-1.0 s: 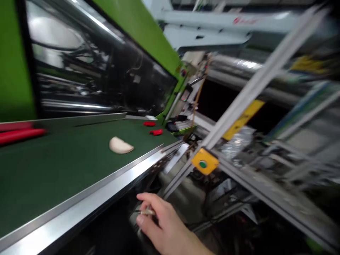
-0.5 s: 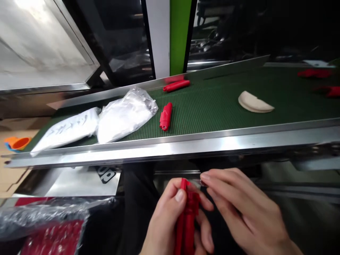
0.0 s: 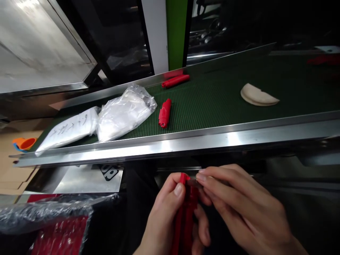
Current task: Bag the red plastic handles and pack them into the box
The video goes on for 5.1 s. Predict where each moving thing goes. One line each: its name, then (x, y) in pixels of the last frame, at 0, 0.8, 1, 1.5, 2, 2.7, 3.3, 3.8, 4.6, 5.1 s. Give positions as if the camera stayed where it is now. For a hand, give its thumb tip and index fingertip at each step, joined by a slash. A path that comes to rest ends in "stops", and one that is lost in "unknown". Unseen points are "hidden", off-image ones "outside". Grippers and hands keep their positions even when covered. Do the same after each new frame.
trimming knife with pale wooden handle: (198, 179) (207, 170) (204, 172) (211, 174) (209, 176) (211, 178) (196, 193) (174, 205) (187, 142) (184, 143)
red plastic handle: (185, 215) (189, 219) (185, 218) (183, 222) (183, 222) (183, 224) (163, 186) (151, 181) (133, 195) (141, 199)
left hand: (174, 183)/(201, 194) (181, 189)/(202, 197) (178, 182)/(205, 197) (177, 178)/(214, 215) (174, 179)/(214, 218) (178, 184)/(213, 220) (154, 159)/(168, 155) (140, 155)/(151, 149) (126, 172)/(134, 166) (132, 178)/(141, 173)
right hand: (217, 190)/(198, 183) (219, 180)/(206, 169) (218, 188)/(203, 175) (215, 189)/(198, 181) (213, 191)/(198, 181) (212, 195)/(196, 184) (206, 202)/(193, 194) (190, 207)/(173, 200) (193, 156)/(181, 149) (140, 128)/(135, 129)

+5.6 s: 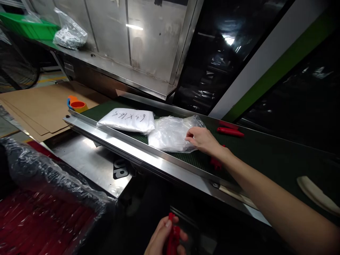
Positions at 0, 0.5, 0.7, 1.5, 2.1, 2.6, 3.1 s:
red plastic handle: (173, 237) (175, 226) (176, 231) (244, 221) (213, 233) (210, 218) (194, 235)
small clear plastic bag: (185, 140) (186, 224) (194, 235) (194, 220) (193, 212) (187, 201) (191, 232)
left hand: (172, 214)/(177, 219) (203, 238)/(185, 224) (195, 232)/(185, 226) (192, 217)/(185, 205) (199, 214)/(195, 215) (195, 221)/(196, 221) (182, 211)/(183, 214)
right hand: (185, 138)/(188, 139) (197, 230)/(194, 240) (205, 233)/(205, 246) (276, 251)/(273, 241) outside outside/(233, 252) outside

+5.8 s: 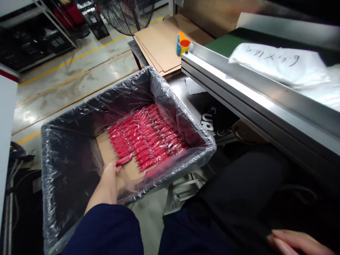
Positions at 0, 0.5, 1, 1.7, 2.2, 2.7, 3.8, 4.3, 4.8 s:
red plastic handle: outside outside outside hidden outside outside (327, 216) outside outside
small clear plastic bag: (123, 161) (126, 158) hidden hidden hidden outside outside outside outside

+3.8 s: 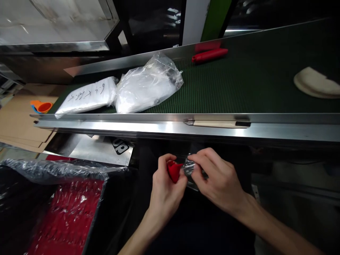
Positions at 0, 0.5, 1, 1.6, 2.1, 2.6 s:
red plastic handle: (174, 171) (191, 164) (201, 164) (188, 174) (191, 163) (184, 168)
small clear plastic bag: (189, 167) (188, 179) (178, 160) (176, 161) (175, 155) (175, 159)
left hand: (181, 169)/(175, 160) (178, 174)/(174, 154) (177, 160)/(175, 163) (174, 160)/(175, 164) (179, 168)/(181, 167) (180, 171)/(183, 171)
right hand: (197, 166)/(189, 159) (207, 168)/(203, 167) (221, 184)/(214, 178) (214, 196)/(198, 189) (208, 175)/(207, 172) (201, 181)/(191, 175)

